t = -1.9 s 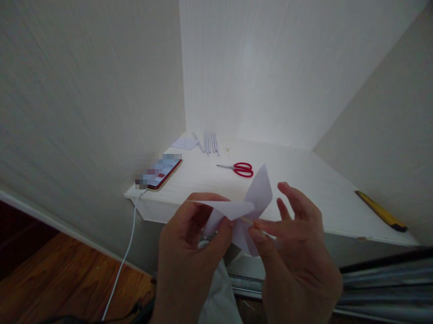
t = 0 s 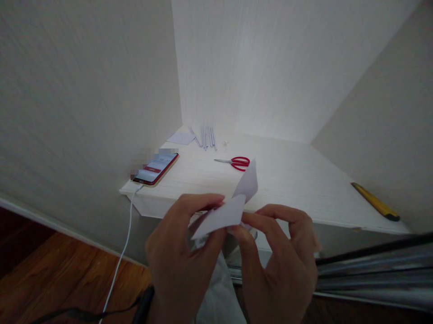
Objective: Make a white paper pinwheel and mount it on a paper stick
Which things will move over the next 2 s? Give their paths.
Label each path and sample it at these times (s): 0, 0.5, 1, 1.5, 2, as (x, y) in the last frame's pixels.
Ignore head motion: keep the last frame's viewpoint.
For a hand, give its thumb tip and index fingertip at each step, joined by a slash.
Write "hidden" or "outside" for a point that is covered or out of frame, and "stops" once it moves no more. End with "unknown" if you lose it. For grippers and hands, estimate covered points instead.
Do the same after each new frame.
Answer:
left hand: (223, 214)/(222, 201) (225, 207)/(220, 198) (229, 210)/(221, 198) (220, 205)/(211, 194) (217, 208)/(208, 199)
right hand: (240, 221)/(242, 220) (236, 219)/(252, 186) (229, 224)/(228, 201) (217, 219)/(219, 201) (218, 217)/(215, 202)

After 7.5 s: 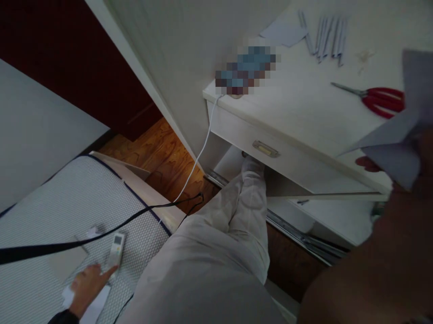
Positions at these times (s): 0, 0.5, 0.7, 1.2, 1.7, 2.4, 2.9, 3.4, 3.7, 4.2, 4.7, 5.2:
white paper pinwheel: hidden outside outside (367, 162) (387, 153) outside outside hidden outside outside outside outside

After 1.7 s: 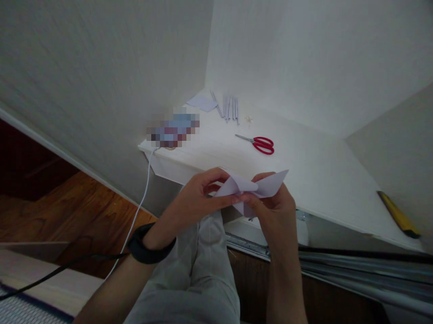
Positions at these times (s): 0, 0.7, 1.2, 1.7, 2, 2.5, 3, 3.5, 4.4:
white paper pinwheel: (246, 189) (278, 200) (284, 202) (288, 204) (285, 188) (311, 173) (320, 153) (308, 149) (311, 148)
left hand: (243, 197)/(241, 190) (278, 208)/(268, 200) (282, 205)/(275, 193) (289, 204)/(281, 194) (293, 195)/(290, 183) (295, 170)/(295, 164) (317, 134)/(315, 144) (307, 135)/(309, 145) (290, 126)/(291, 140)
right hand: (240, 194)/(250, 185) (276, 205)/(274, 193) (330, 192)/(275, 187) (279, 196)/(280, 195) (284, 186)/(277, 176) (309, 175)/(303, 162) (313, 158)/(308, 151) (305, 151)/(297, 147) (313, 147)/(309, 143)

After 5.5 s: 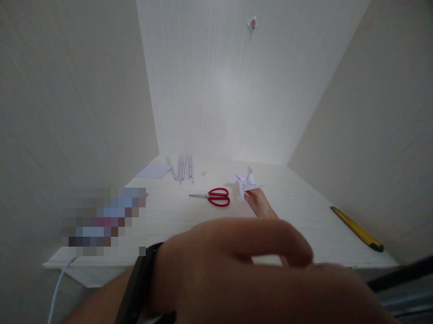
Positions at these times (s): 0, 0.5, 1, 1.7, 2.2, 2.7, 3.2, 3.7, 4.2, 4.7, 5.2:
rolled white paper stick: (192, 168) (192, 168) (192, 167) (193, 165) (200, 169) (212, 153) (221, 172) (218, 205) (209, 223) (193, 222) (179, 220)

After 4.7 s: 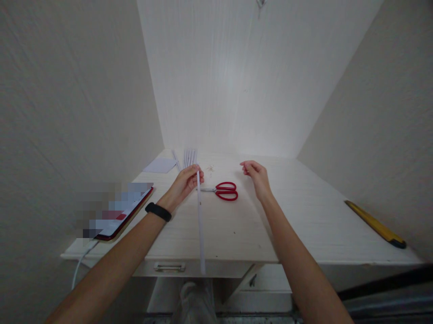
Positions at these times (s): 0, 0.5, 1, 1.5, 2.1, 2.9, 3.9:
white paper pinwheel: (252, 177) (250, 176) (250, 177) (248, 177) (229, 166) (217, 167) (219, 168)
rolled white paper stick: (200, 216) (187, 213) (182, 216) (183, 218) (209, 224) (202, 225) (204, 221)
left hand: (200, 169)/(200, 170) (205, 171)/(208, 173) (213, 179)/(218, 184) (215, 181)/(219, 183) (213, 181)/(218, 181) (212, 178)/(215, 183) (214, 178)/(214, 185)
right hand: (246, 163)/(241, 165) (259, 174)/(256, 175) (254, 174)/(252, 177) (252, 176)/(251, 177) (229, 166)/(229, 166) (220, 169)/(221, 172) (222, 170)/(223, 174)

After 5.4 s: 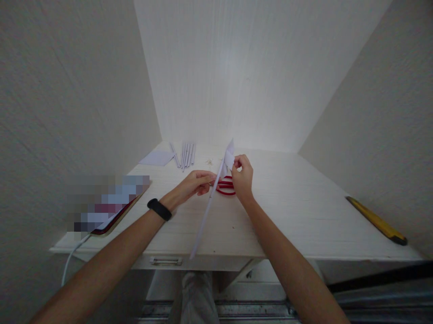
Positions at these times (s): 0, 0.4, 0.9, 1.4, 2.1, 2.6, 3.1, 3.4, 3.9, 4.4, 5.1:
white paper pinwheel: (229, 158) (232, 157) (235, 157) (241, 155) (238, 147) (233, 137) (242, 140) (240, 127) (248, 131) (223, 116) (237, 123)
rolled white paper stick: (210, 200) (207, 192) (205, 188) (208, 182) (206, 179) (208, 173) (214, 171) (221, 167) (225, 156) (217, 153) (222, 162)
left hand: (218, 177)/(219, 183) (216, 177)/(216, 182) (215, 174)/(217, 181) (215, 177)/(215, 184) (212, 171)/(217, 177) (211, 167)/(216, 176) (214, 171)/(219, 173) (218, 180)/(220, 188) (215, 184)/(214, 184) (216, 187)/(216, 182) (217, 189)/(212, 187)
right hand: (233, 164)/(233, 166) (234, 162)/(232, 161) (236, 162)/(235, 160) (241, 160)/(240, 160) (244, 154)/(242, 156) (211, 176)/(205, 171) (216, 169)/(212, 168) (222, 161)/(217, 161) (212, 170)/(209, 171) (212, 174)/(210, 171) (226, 157)/(221, 159)

